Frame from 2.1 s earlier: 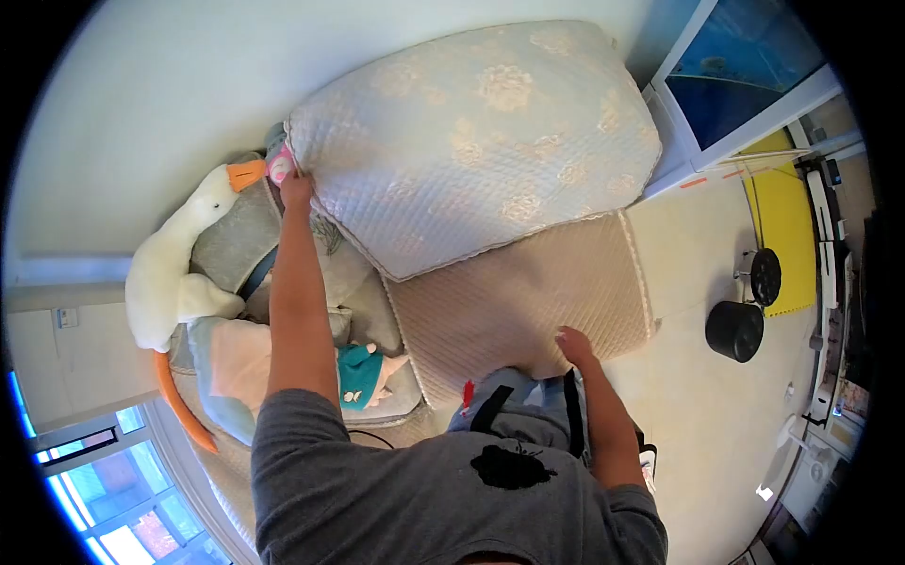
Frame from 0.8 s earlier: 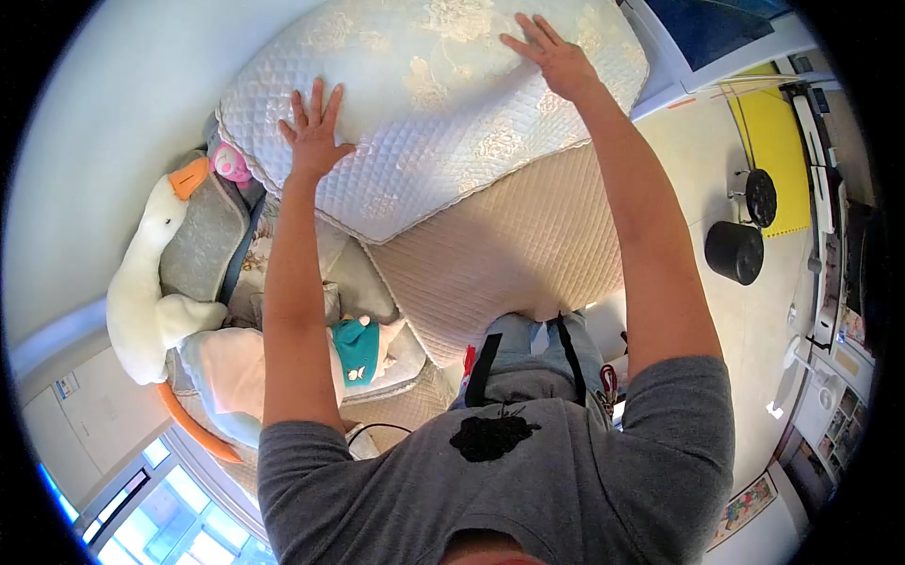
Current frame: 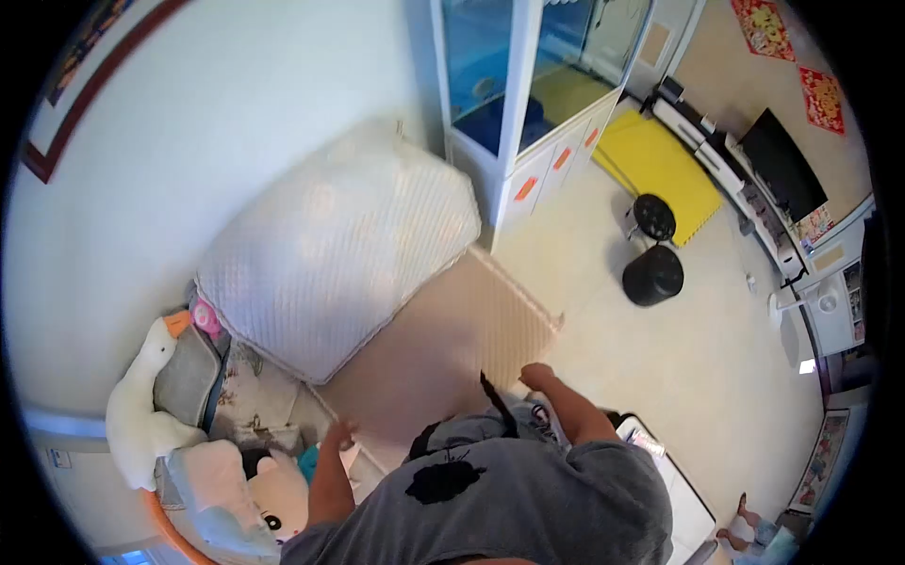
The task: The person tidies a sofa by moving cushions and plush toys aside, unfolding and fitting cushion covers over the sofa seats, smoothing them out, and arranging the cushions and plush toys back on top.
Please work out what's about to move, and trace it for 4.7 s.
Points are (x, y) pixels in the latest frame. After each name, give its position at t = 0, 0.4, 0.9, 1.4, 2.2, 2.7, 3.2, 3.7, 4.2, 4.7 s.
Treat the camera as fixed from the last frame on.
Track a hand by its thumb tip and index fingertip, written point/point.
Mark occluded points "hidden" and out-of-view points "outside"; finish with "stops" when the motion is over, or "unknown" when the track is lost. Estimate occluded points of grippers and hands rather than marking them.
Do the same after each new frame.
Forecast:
pink and pale blue pillow: (216, 494) (216, 494) (216, 494) (216, 494) (216, 494) (216, 494) (219, 492) (248, 478) (345, 428) (349, 348)
left hand: (357, 430)/(348, 415) (413, 447)/(401, 437) (473, 485)/(468, 477) (467, 490)/(459, 482) (411, 497)/(406, 489) (371, 464)/(361, 462) (255, 541)/(261, 540) (274, 513)/(273, 501) (323, 513)/(313, 518) (273, 513)/(260, 519)
right hand: (520, 379)/(526, 377) (540, 355)/(543, 352) (589, 365)/(588, 364) (575, 375)/(575, 376) (557, 418)/(558, 418) (621, 373)/(623, 373) (502, 415)/(501, 409) (296, 461)/(295, 461) (323, 413)/(312, 408) (352, 341)/(333, 331)

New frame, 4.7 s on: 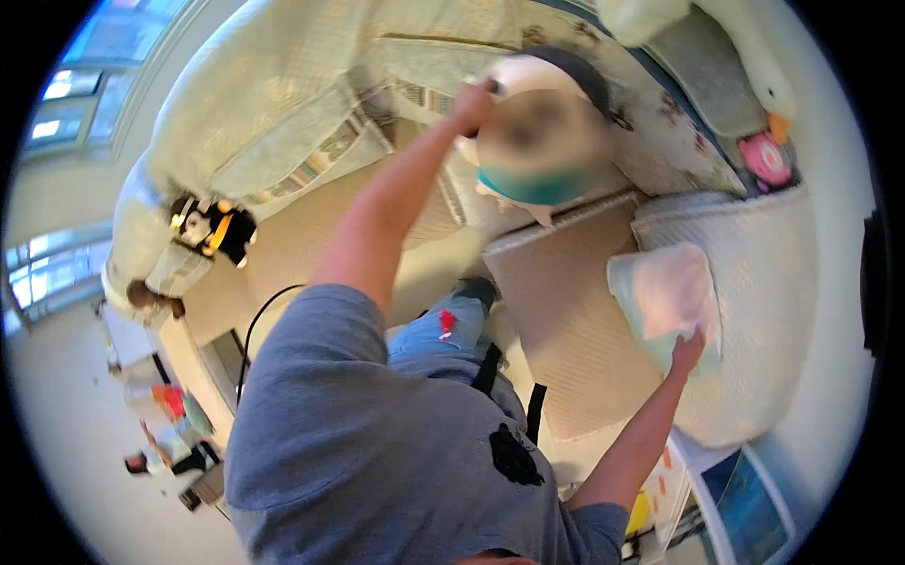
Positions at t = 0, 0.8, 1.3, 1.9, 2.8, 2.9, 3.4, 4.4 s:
Shin-chan plush doll in teal shirt: (537, 134) (641, 187) (626, 198) (627, 217) (613, 241) (611, 244) (602, 259) (602, 259)
left hand: (512, 119)/(494, 83) (672, 151)/(670, 110) (627, 172)/(641, 152) (642, 194)/(645, 154) (592, 474)/(594, 471) (585, 485)/(588, 480) (502, 550)/(503, 548) (420, 561)/(420, 559)
right hand: (679, 336)/(696, 321) (566, 382)/(575, 372) (544, 405)/(553, 399) (512, 446)/(519, 441) (460, 502)/(459, 499) (455, 504)/(453, 501) (431, 495)/(429, 490) (373, 526)/(371, 521)

